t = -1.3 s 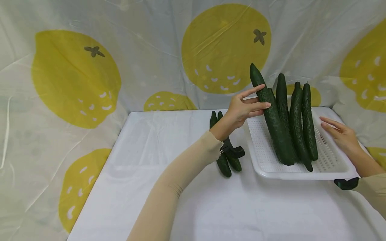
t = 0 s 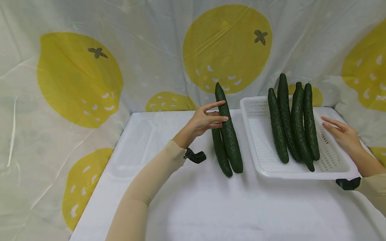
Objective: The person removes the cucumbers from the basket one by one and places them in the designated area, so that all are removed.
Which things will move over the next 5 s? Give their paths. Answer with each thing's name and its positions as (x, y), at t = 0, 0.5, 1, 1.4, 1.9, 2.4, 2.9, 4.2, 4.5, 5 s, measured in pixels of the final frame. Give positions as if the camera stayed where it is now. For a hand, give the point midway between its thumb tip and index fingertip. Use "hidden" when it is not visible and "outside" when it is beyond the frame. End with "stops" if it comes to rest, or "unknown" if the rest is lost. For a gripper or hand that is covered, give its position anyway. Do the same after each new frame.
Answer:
dark green cucumber with a pointed tip: (229, 128) (217, 135) (210, 142) stops
left hand: (221, 110) (211, 118) (205, 127) (203, 128) (203, 128) (203, 128) (203, 130) (204, 119) (211, 110) unknown

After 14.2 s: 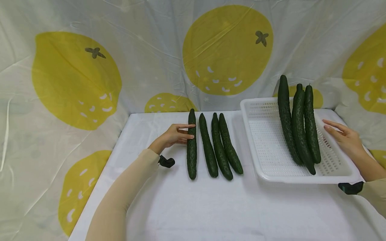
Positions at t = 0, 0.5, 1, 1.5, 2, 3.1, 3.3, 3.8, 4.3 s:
left hand: (190, 131) (191, 132) (192, 133) (192, 134) (191, 133) (218, 110) (229, 106) (262, 103) unknown

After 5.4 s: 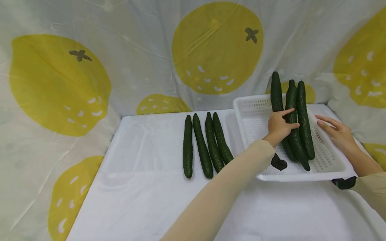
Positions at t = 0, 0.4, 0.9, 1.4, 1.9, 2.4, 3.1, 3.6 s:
left hand: (295, 116) (298, 118) (297, 118) (297, 117) (298, 117) (298, 118) (291, 104) unknown

